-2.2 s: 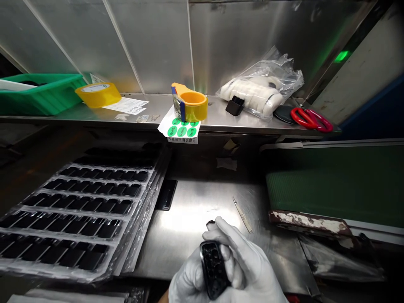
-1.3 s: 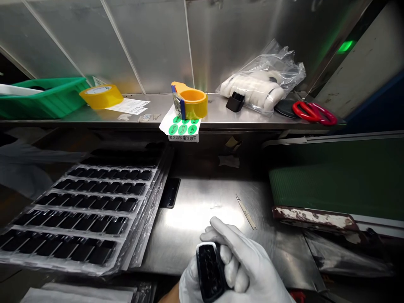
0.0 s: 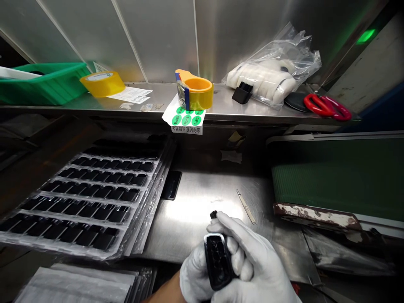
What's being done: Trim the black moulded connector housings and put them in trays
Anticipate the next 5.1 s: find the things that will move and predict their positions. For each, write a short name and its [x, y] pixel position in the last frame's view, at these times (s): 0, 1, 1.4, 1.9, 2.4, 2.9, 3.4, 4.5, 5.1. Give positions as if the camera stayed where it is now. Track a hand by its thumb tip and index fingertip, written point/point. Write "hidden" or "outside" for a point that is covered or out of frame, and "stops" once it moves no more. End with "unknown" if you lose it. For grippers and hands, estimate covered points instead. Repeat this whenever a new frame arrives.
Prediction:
black connector housing: [218, 261] [222, 255] [223, 249] [232, 244] [226, 225] [231, 239] [222, 244] [204, 237] [224, 248]
right hand: outside/[223, 215] [214, 291]/[234, 277] [216, 288]/[236, 274] [236, 275]/[240, 235] [235, 227]/[224, 222] [229, 244]/[235, 229] [221, 244]/[226, 239] [198, 252]/[198, 230] [230, 271]/[223, 236]

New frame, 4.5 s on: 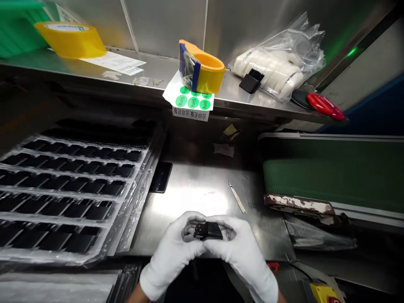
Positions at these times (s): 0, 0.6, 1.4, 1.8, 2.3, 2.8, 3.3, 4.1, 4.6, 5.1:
black connector housing: [208, 231] [239, 241] [264, 231] [272, 255] [273, 263] [275, 271] [226, 226] [225, 221] [225, 221] hidden
black connector housing: [205, 207] [205, 207] [205, 207] [205, 207] [205, 207] [205, 207] [181, 224] [213, 259] [197, 227] [210, 212]
slim metal trimming knife: [237, 198] [237, 198] [237, 198] [237, 198] [237, 198] [237, 198] [237, 198] [237, 198] [244, 204] [255, 214]
left hand: [210, 247]/[207, 223] [239, 241]/[239, 222] [275, 251]/[270, 228] [283, 261]/[278, 245] outside/[264, 234] outside/[289, 271] [194, 236]/[191, 224] [265, 302]/[258, 256] [259, 240]/[250, 233] [277, 218]/[265, 214]
right hand: [203, 247]/[201, 224] [250, 264]/[236, 228] [266, 239]/[292, 215] [297, 264]/[270, 241] [292, 283]/[281, 269] [287, 283]/[251, 225] [223, 234]/[225, 227] [265, 277]/[253, 281] unknown

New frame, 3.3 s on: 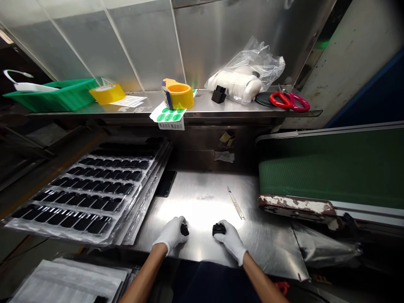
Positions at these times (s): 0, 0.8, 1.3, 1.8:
black connector housing: [184, 228] [199, 250] [202, 223] [218, 213]
left hand: [187, 235]/[186, 224] [209, 278]/[213, 241] [228, 233]/[220, 227] [248, 213]/[240, 210]
right hand: [215, 236]/[217, 230] [207, 253]/[202, 259] unknown

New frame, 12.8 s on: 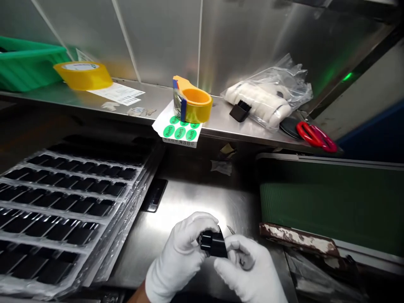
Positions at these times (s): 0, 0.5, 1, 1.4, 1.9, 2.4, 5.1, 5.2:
black connector housing: [213, 243] [203, 243] [211, 240] [214, 245] [220, 247] [217, 241] outside outside
left hand: [217, 243]/[222, 242] [208, 241]/[210, 232] [226, 262]/[216, 221] [227, 264]/[224, 238] [218, 255]/[231, 244] [223, 244]/[221, 227] outside outside
right hand: [214, 263]/[221, 265] [207, 261]/[215, 265] [217, 264]/[216, 264] [227, 263]/[221, 268] [228, 255]/[230, 264] [220, 259]/[228, 256] outside/[262, 301] outside

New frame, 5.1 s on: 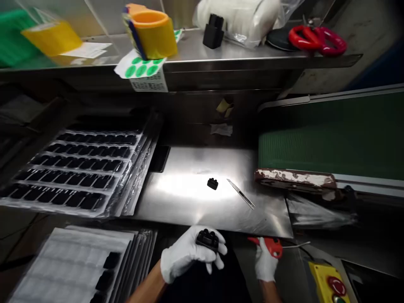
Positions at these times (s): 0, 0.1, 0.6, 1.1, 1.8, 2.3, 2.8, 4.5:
black connector housing: [207, 241] [196, 255] [165, 288] [176, 287] [179, 276] [181, 275] [183, 277] [201, 291]
red air blow gun: [271, 246] [284, 264] outside outside outside outside outside [294, 268]
left hand: [213, 263]/[224, 247] [202, 279]/[213, 264] [172, 294]/[169, 296] [182, 290]/[182, 284] [190, 282]/[186, 281] [193, 281]/[188, 282] [195, 283]/[193, 282] [203, 292]/[202, 283]
right hand: [260, 232]/[252, 231] [272, 252]/[265, 247] outside outside outside outside outside [273, 252]/[272, 246]

